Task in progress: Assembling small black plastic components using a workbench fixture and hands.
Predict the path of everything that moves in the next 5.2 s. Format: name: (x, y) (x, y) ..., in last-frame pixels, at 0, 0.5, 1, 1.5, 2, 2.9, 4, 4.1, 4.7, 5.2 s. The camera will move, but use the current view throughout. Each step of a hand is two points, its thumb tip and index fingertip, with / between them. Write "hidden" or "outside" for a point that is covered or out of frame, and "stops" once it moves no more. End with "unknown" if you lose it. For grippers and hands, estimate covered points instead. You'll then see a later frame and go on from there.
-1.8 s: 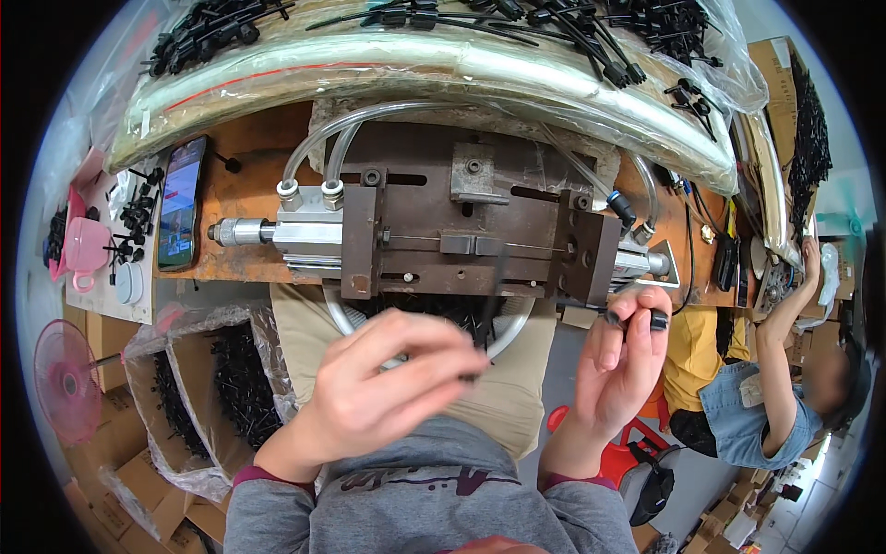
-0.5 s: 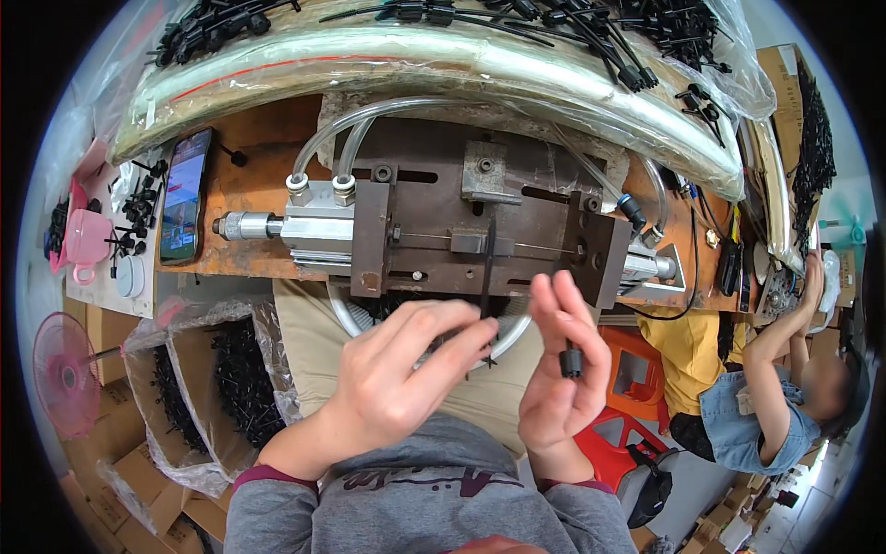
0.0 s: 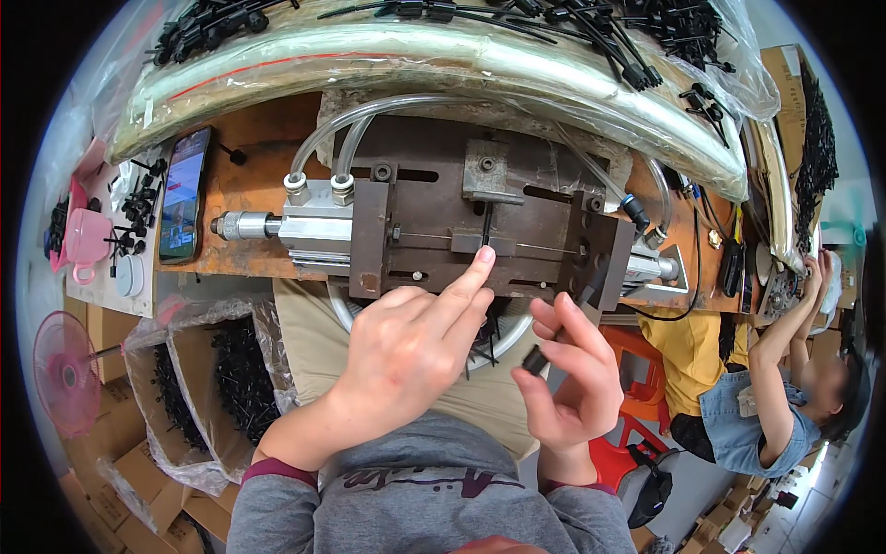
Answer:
black plastic stem with cap: (556, 335) (484, 276) (485, 259) (484, 252) (486, 239) hidden hidden hidden hidden hidden
bunch of black plastic stems: (615, 48) (615, 48) (615, 48) (615, 48) (615, 48) (612, 32) (582, 242) (562, 261) (643, 291) (591, 341)
black plastic stem with cap: hidden hidden hidden hidden hidden hidden hidden hidden (470, 267) (484, 243)
left hand: (466, 321)/(476, 296) (437, 352)/(454, 332) (451, 343)/(451, 314) (442, 370)/(438, 357) (444, 369)/(444, 315) (442, 389)/(461, 351) (462, 360)/(462, 298) (469, 364)/(482, 308) (469, 354)/(470, 319) (467, 321)/(477, 297)
right hand: (504, 376)/(544, 340) (489, 342)/(494, 321) (479, 329)/(486, 308) (481, 329)/(486, 309) (484, 326)/(487, 297) (622, 57)/(619, 22) (549, 234)/(549, 214) (520, 277)/(526, 255) (616, 286)/(641, 274) (570, 321)/(593, 321)

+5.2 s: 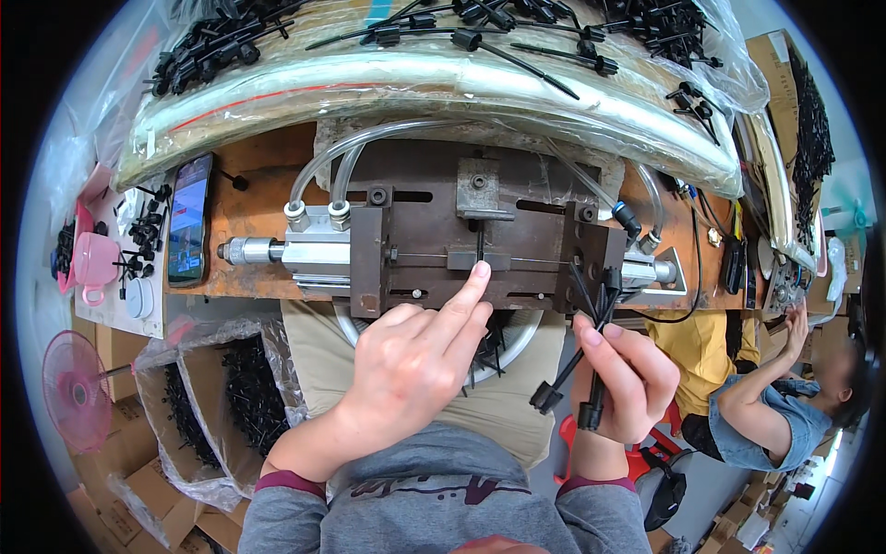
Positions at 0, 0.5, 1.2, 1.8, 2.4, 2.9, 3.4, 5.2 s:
bunch of black plastic stems: (588, 349) (566, 327) (607, 328) (586, 340) (647, 350) (550, 335) (602, 326) (468, 334)
black plastic stem with cap: (480, 259) (479, 277) hidden hidden hidden hidden hidden hidden
black plastic stem with cap: hidden (508, 384) (482, 258) hidden hidden hidden hidden hidden
black plastic stem with cap: hidden hidden hidden (531, 385) (482, 259) (480, 266) hidden hidden
black plastic stem with cap: hidden hidden hidden hidden hidden (518, 381) (482, 262) hidden
left hand: (468, 335)/(476, 311) (496, 415)/(508, 388) (465, 340)/(472, 314) (500, 443)/(497, 398) (470, 336)/(476, 312) (518, 427)/(520, 393) (468, 339)/(474, 316) (450, 548)/outside
right hand: (567, 330)/(588, 330) (544, 342)/(554, 324) (603, 327)/(613, 314) (579, 346)/(580, 329) (630, 343)/(664, 327) (511, 359)/(520, 322) (561, 364)/(606, 328) (477, 393)/(480, 374)

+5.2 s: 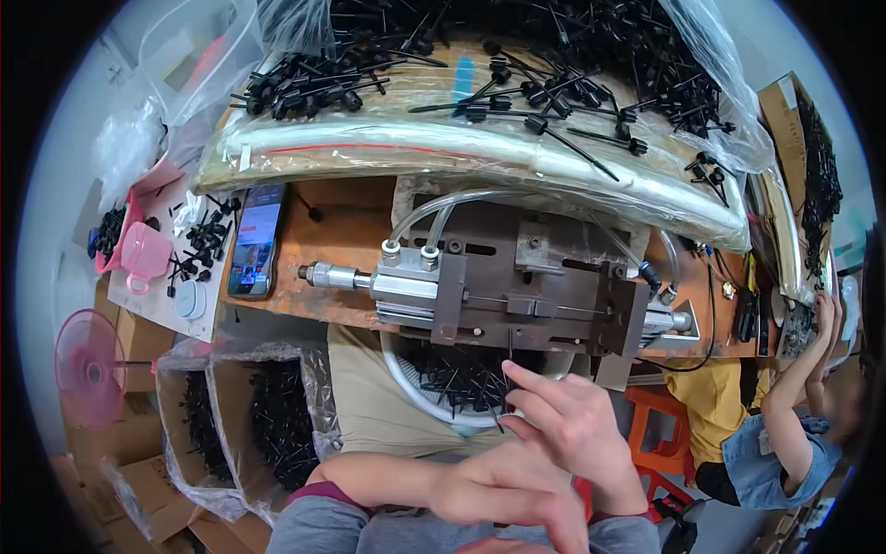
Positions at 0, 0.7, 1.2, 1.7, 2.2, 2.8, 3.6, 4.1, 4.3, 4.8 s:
bunch of black plastic stems: (556, 97) (539, 98) (568, 92) (626, 88) (695, 79) (600, 350) (636, 352) (628, 365) (620, 373) (649, 369)
black plastic stem with cap: hidden hidden hidden hidden hidden hidden hidden hidden (583, 391) (524, 318)
left hand: (513, 519)/(571, 552) (518, 533)/(533, 526) (509, 507)/(527, 493) (502, 499)/(524, 476) (524, 429)/(540, 406) (531, 402)/(546, 380) (513, 369)/(524, 346) (527, 387)/(537, 359) (536, 414)/(557, 389) (498, 386)/(508, 367)
right hand: (515, 421)/(521, 403) (553, 129)/(518, 56) (587, 120)/(574, 89) (602, 94)/(603, 86) (673, 64)/(660, 60) (576, 333)/(563, 327) (658, 333)/(634, 333) (637, 342)/(615, 347) (619, 352)/(591, 363) (664, 357)/(645, 358)

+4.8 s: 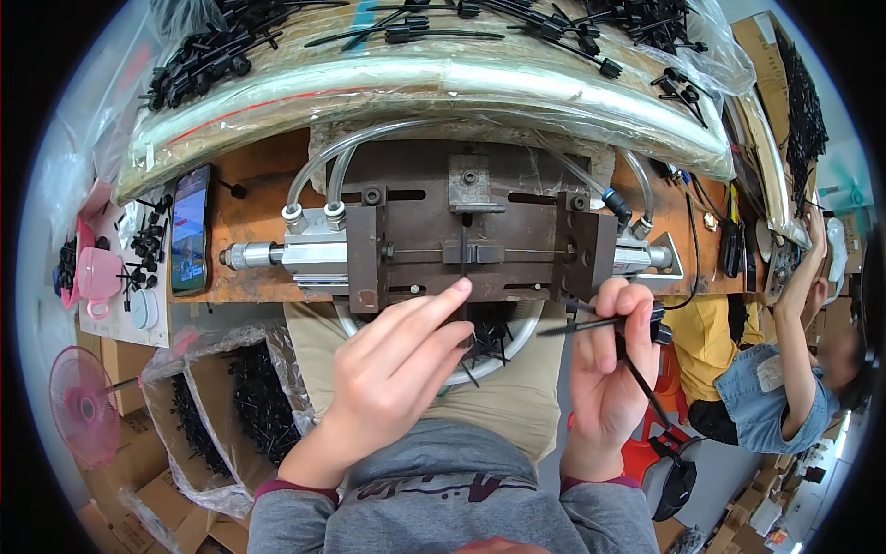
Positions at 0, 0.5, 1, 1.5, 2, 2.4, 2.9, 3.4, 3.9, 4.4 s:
bunch of black plastic stems: (626, 327) (634, 315) (606, 336) (538, 368) (587, 361) (578, 367) (557, 382) (561, 358) (509, 289) (473, 250)
black plastic stem with cap: (464, 270) (473, 252) (471, 277) hidden hidden hidden hidden hidden hidden hidden
black plastic stem with cap: hidden hidden hidden (466, 294) (474, 270) (476, 255) (473, 274) hidden hidden hidden
black plastic stem with cap: hidden hidden hidden hidden hidden hidden (532, 333) (476, 254) (475, 257) hidden
left hand: (451, 349)/(456, 328) (463, 329)/(472, 305) (531, 410)/(554, 369) (508, 373)/(508, 332) (464, 347)/(472, 318) (464, 330)/(472, 305) (506, 401)/(507, 365) (465, 328)/(472, 304) (464, 340)/(468, 316) (462, 420)/(456, 376)
right hand: (646, 305)/(621, 307) (650, 306)/(635, 274) (568, 308)/(587, 295) (501, 369)/(518, 355) (564, 346)/(579, 339) (531, 361)/(566, 354) (507, 356)/(521, 341) (501, 381)/(574, 331) (498, 351)/(507, 331) (478, 329)/(478, 310)

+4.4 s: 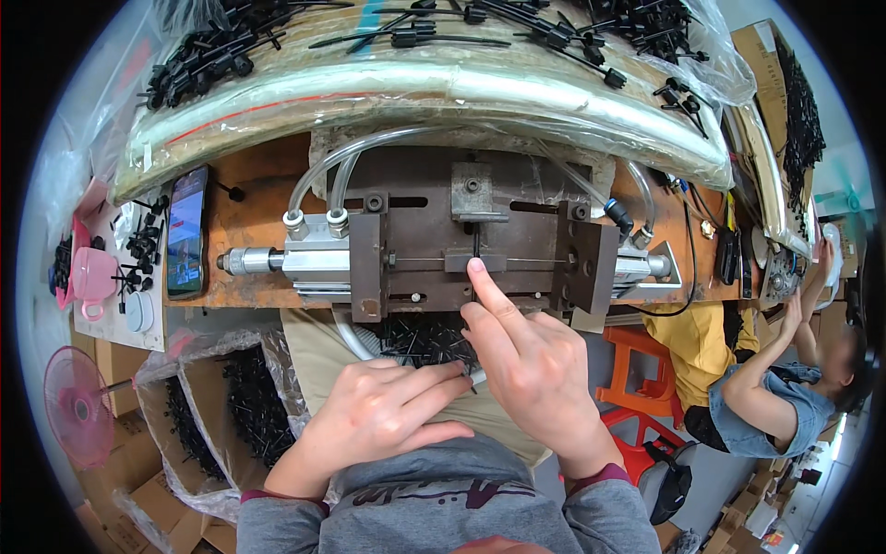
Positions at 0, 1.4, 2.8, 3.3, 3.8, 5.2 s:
bunch of black plastic stems: hidden outside (584, 347) (571, 350) (536, 364) (559, 346)
black plastic stem with cap: hidden hidden hidden (486, 314) (413, 437) (464, 407)
black plastic stem with cap: hidden hidden hidden hidden (503, 349) (478, 278)
left hand: (462, 428)/(458, 384) (472, 436)/(459, 394) (473, 336)/(476, 313) (474, 370)/(461, 332) (488, 409)/(497, 378) (459, 356)/(466, 335)
right hand: (480, 337)/(480, 318) outside (579, 313)/(561, 334) (555, 319)/(542, 332) (528, 325)/(517, 346) (566, 318)/(543, 336)

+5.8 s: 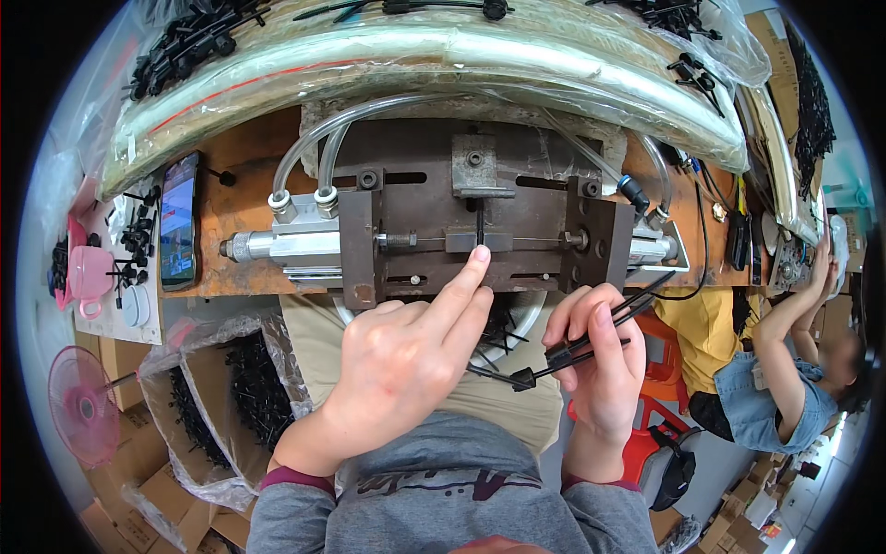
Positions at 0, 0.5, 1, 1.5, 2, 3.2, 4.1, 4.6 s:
bunch of black plastic stems: (592, 335) (575, 320) (633, 321) (616, 329) (544, 325) (547, 285) (567, 317) (565, 322)
black plastic stem with cap: (485, 373) (467, 477) (480, 390) (487, 366) (380, 364) hidden hidden hidden
black plastic stem with cap: (551, 367) (543, 389) (480, 254) (480, 240) hidden hidden hidden hidden
black plastic stem with cap: hidden hidden hidden hidden (467, 322) hidden (478, 247) (480, 241)
left hand: (458, 327)/(471, 296) (501, 431)/(530, 410) (458, 334)/(469, 312) (461, 317)/(472, 288) (460, 380)/(453, 333) (505, 410)/(530, 381) (475, 330)/(469, 307) (477, 319)/(479, 294)
right hand: (601, 307)/(577, 332) (564, 302)/(540, 329) (642, 306)/(606, 304) (631, 312)/(595, 343) (530, 313)/(520, 340) (553, 305)/(513, 341) (562, 329)/(544, 323) (553, 338)/(543, 330)

